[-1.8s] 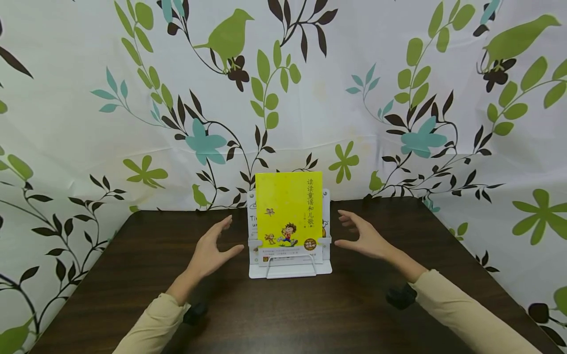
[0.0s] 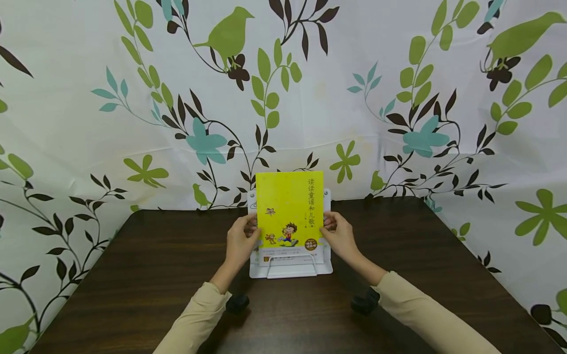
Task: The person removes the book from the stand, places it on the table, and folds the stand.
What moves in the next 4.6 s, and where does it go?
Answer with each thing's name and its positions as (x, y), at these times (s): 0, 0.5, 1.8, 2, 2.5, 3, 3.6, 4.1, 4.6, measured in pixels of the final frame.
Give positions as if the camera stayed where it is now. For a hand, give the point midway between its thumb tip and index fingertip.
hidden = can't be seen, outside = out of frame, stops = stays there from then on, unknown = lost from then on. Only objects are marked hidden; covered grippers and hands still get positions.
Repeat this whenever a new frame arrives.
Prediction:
yellow children's book: (291, 217) (290, 217) (289, 217) (289, 217) (290, 213) (291, 205) (293, 193) (294, 185) (304, 188)
left hand: (254, 223) (255, 225) (255, 227) (255, 227) (255, 223) (256, 212) (257, 199) (256, 193) (267, 198)
right hand: (321, 223) (320, 223) (318, 221) (317, 222) (318, 217) (321, 208) (323, 195) (326, 189) (337, 190)

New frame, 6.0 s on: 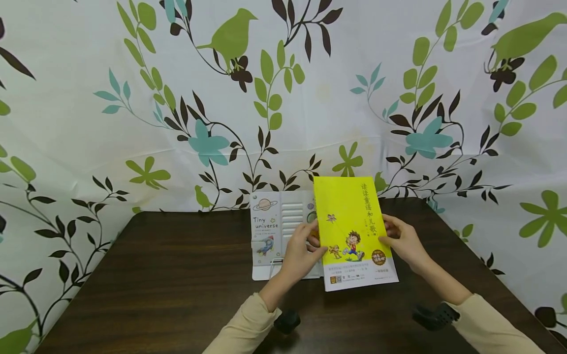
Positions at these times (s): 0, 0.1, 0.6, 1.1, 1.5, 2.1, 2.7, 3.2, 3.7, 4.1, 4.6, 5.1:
yellow children's book: (353, 232) (356, 234) (366, 245) (378, 254) (382, 257) (382, 262) stops
left hand: (322, 235) (325, 237) (338, 250) (350, 259) (352, 262) (351, 267) (351, 274) (353, 275) (353, 276) (351, 272) (291, 248) (246, 231)
right hand: (382, 228) (385, 230) (397, 240) (407, 251) (409, 254) (410, 259) (409, 265) (409, 265) (411, 264) (401, 252) (377, 237) (347, 231)

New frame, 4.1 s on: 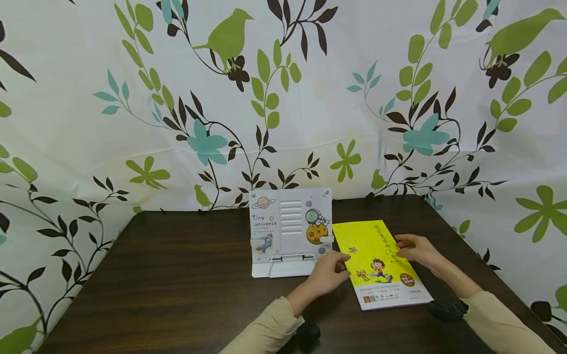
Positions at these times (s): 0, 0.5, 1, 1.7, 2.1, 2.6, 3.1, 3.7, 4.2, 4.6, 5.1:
left hand: (349, 269) (289, 246) (245, 229) (246, 230) (246, 230) (245, 233) (243, 247) (249, 258) (245, 240) (242, 225) (243, 224)
right hand: (398, 248) (375, 234) (345, 228) (332, 226) (331, 226) (329, 226) (323, 222) (320, 218) (325, 225) (317, 257) (304, 265)

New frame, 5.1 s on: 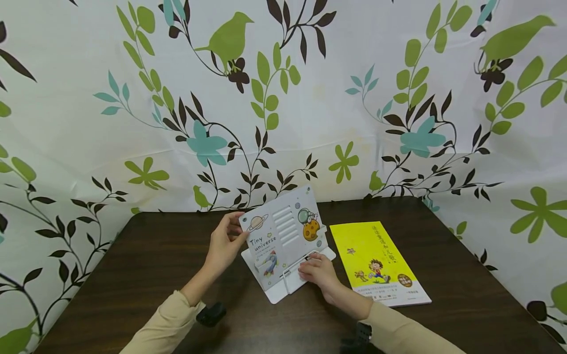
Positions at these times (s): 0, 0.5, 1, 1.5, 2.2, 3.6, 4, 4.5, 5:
left hand: (242, 225) (242, 225) (242, 225) (242, 231) (244, 248) (266, 259) (265, 259) (259, 263) (257, 267)
right hand: (303, 266) (299, 263) (298, 263) (298, 262) (295, 258) (297, 249) (298, 250) (300, 250) (289, 263)

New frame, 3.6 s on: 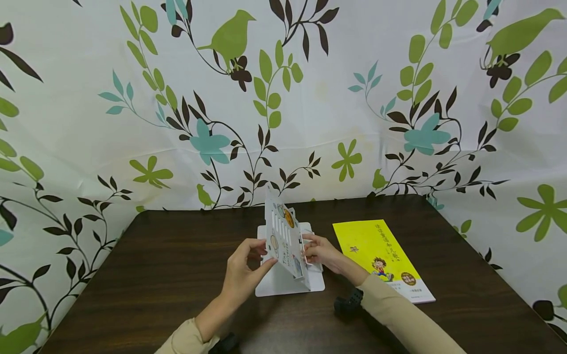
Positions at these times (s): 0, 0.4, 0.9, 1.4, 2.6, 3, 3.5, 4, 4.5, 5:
left hand: (268, 257) (267, 257) (262, 261) (260, 265) (261, 270) stops
right hand: (300, 247) (301, 248) (303, 248) (291, 261) (282, 258) (283, 256) (291, 255) (299, 253) stops

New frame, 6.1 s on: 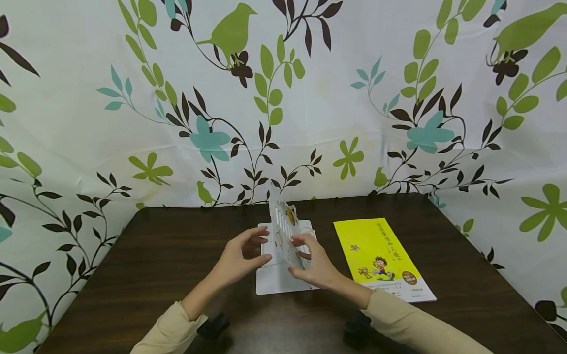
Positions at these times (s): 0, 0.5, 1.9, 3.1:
white folding book stand: (286, 248) (281, 244) (274, 248) (275, 254)
left hand: (265, 245) (258, 246) (237, 264) (233, 282)
right hand: (287, 256) (280, 262) (297, 279) (299, 281)

